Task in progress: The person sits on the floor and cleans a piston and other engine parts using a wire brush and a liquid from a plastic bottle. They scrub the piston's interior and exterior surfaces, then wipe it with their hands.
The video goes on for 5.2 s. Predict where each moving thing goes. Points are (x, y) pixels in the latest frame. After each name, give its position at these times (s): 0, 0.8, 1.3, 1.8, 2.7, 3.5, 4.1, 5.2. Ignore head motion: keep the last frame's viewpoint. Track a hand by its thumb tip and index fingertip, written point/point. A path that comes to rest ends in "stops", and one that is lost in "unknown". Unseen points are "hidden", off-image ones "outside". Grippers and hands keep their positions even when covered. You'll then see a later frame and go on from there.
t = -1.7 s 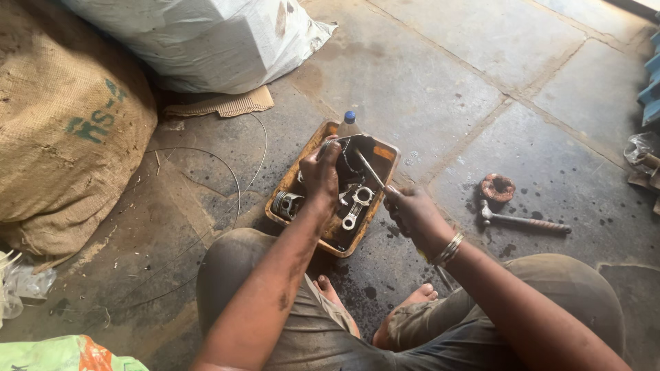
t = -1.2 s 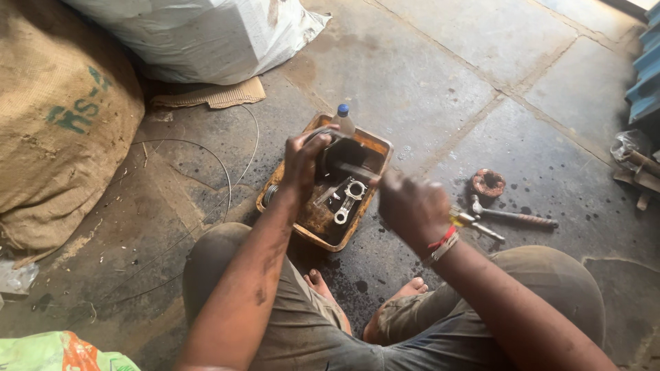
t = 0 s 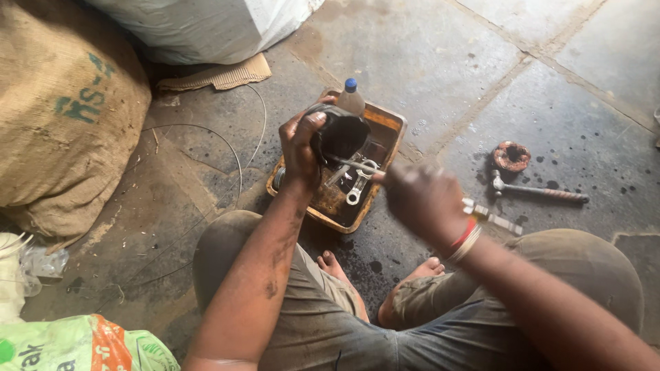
large black oily piston: (338, 134) (293, 96) (262, 94) (280, 90) (279, 91) (345, 130) (348, 143) (340, 137)
thin metal wire brush: (375, 173) (347, 167) (347, 158) (357, 159) (293, 133) stops
plastic bottle with blue cap: (350, 101) (350, 101) (350, 101) (350, 101) (341, 99) (346, 25) (326, 49) (311, 52)
left hand: (317, 115)/(333, 98) (259, 107)/(294, 88) (230, 108)/(257, 83) (246, 97)/(292, 72) (248, 96)/(282, 83) (315, 127)/(342, 117) (315, 140)/(352, 127) (305, 130)/(343, 124)
right hand: (377, 176)/(407, 192) (376, 178)/(369, 166) (389, 156)/(369, 153) (384, 168)/(378, 171) (340, 136)/(331, 122) (378, 15)/(368, 26) (351, 28)/outside (352, 27)/(353, 18)

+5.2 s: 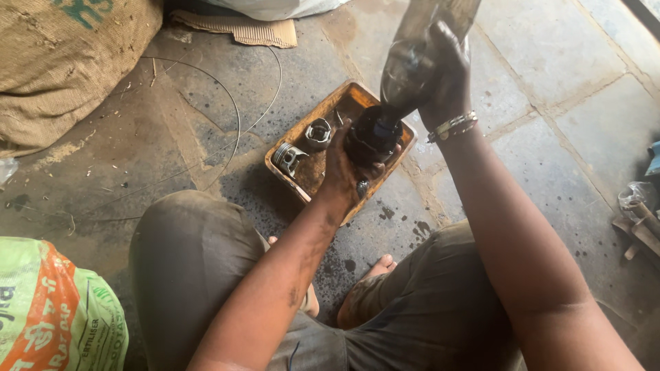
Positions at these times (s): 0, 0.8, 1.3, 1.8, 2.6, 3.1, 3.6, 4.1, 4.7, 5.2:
large black oily piston: (373, 136) (338, 140) (344, 144) (359, 142) (361, 152) (365, 154) (365, 161) (349, 146) (357, 154) (355, 158)
plastic bottle with blue cap: (425, 49) (393, 115) (367, 92) (401, 117) stops
greasy orange plastic tray: (340, 155) (340, 155) (340, 155) (335, 151) (352, 183) stops
left hand: (342, 117)/(380, 124) (306, 126)/(337, 126) (316, 129)/(338, 131) (327, 129)/(347, 130) (336, 131)/(356, 136) (340, 137)/(355, 141) (343, 144)/(365, 147) (326, 131)/(345, 134) stops
right hand: (438, 32)/(434, 22) (374, 129)/(370, 118) (354, 133)/(344, 139) (340, 209)/(334, 194) (372, 241)/(369, 239) (407, 133)/(404, 138) (354, 183)/(353, 174) (351, 176)/(342, 159) (360, 170)/(342, 162) (352, 170)/(346, 162)

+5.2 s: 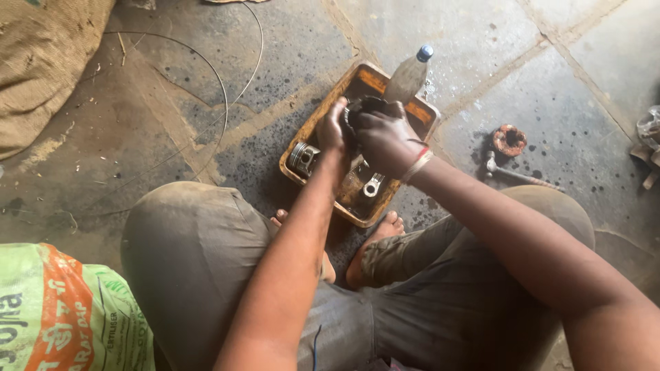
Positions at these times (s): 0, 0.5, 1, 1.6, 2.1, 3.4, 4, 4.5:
large black oily piston: (364, 120) (365, 116) (369, 124) (378, 121) (358, 118) (376, 102) (395, 77) (417, 89)
left hand: (336, 95)/(350, 98) (340, 96)/(362, 99) (346, 93)/(364, 100) (340, 109)/(356, 121) (346, 100)/(368, 107) (350, 90)/(371, 88) (379, 62)/(390, 75) (391, 57)/(401, 74)
right hand: (364, 135)/(357, 128) (387, 111)/(386, 109) (399, 105)/(395, 101) (391, 118)/(390, 98) (358, 123)/(364, 83) (361, 103)/(383, 65) (408, 106)/(414, 43) (467, 84)/(438, 50)

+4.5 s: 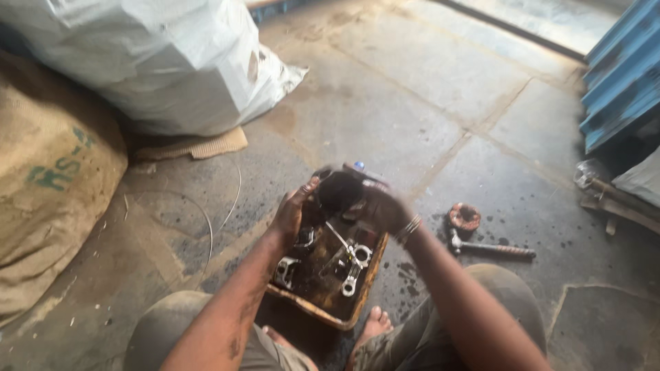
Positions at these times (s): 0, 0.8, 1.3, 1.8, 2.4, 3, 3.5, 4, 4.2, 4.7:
large black oily piston: (339, 192) (329, 177) (333, 175) (337, 173) (333, 180) (326, 186) (317, 196) (331, 227) (330, 244) (323, 240)
left hand: (311, 177)/(328, 184) (314, 188)/(310, 174) (331, 204)/(315, 166) (339, 207)/(316, 149) (338, 210)/(318, 151) (315, 179)/(319, 160) (321, 181)/(315, 174) (321, 214)/(315, 213) (320, 223)/(310, 220) (320, 237)/(318, 222)
right hand: (367, 181)/(348, 164) (359, 173)/(342, 154) (350, 179)/(345, 151) (348, 193)/(347, 149) (337, 209)/(346, 149) (330, 214)/(338, 158) (324, 221)/(323, 169) (330, 230)/(327, 212) (330, 248)/(328, 243) (333, 235)/(335, 226)

